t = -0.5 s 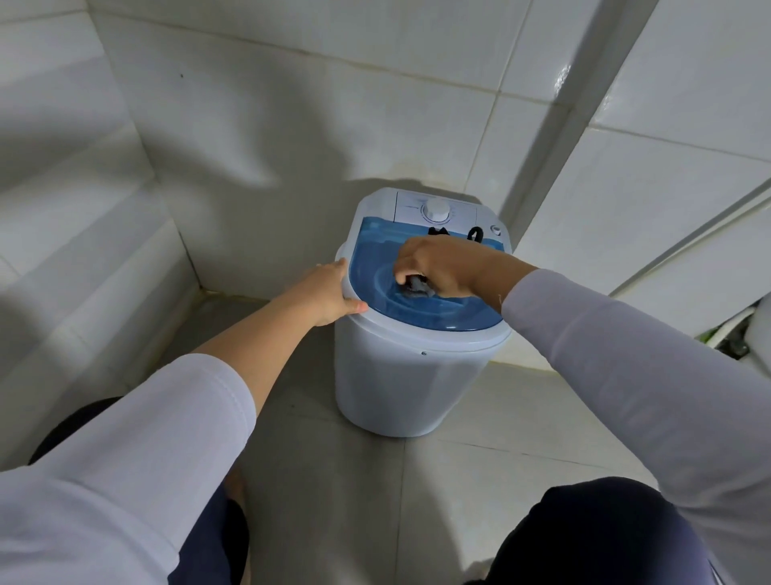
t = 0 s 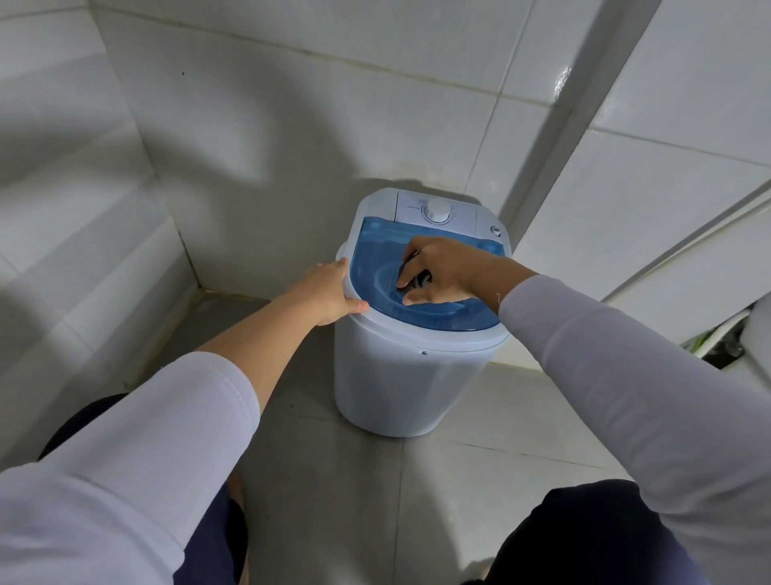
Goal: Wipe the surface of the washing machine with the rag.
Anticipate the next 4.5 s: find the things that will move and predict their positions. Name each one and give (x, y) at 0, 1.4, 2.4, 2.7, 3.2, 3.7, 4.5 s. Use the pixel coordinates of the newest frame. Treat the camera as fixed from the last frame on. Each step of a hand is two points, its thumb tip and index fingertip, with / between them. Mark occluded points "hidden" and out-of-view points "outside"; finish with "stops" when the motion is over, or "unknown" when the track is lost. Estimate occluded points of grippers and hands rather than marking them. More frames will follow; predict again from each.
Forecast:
dark gray rag: (417, 279) (423, 284) (443, 286) (427, 285) (417, 262) (420, 288) (445, 290)
right hand: (408, 293)/(397, 286) (423, 294)/(407, 283) (451, 289)/(432, 279) (433, 286)/(417, 281) (420, 255)/(406, 244) (430, 287)/(413, 277) (441, 294)/(434, 283)

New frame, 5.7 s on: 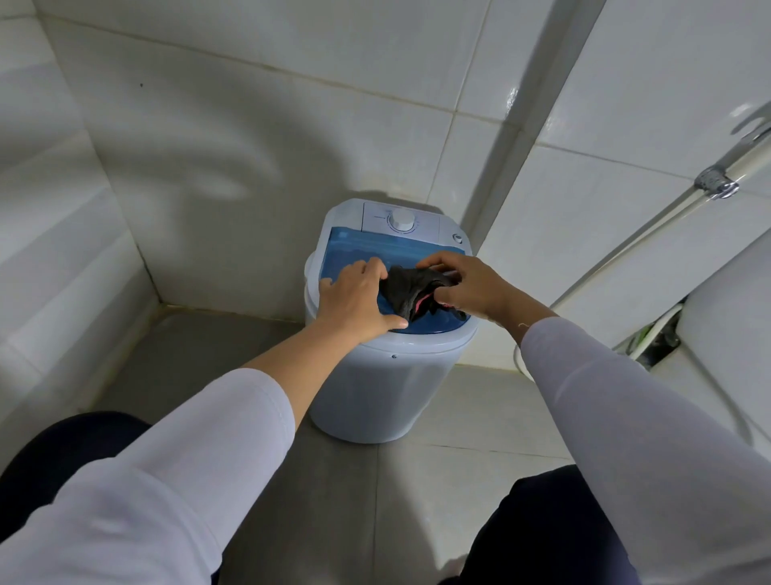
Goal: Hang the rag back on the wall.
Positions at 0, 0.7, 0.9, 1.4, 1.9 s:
dark gray rag: (416, 292) (409, 275) (407, 279) (408, 240) (332, 229)
left hand: (407, 319)/(384, 276) (405, 212)/(402, 218) (420, 198)/(418, 201) (407, 159)/(397, 158) (320, 144)/(311, 152)
right hand: (436, 297)/(416, 273) (430, 252)/(434, 239) (423, 241)/(424, 231) (442, 151)/(441, 154) (366, 153)/(365, 155)

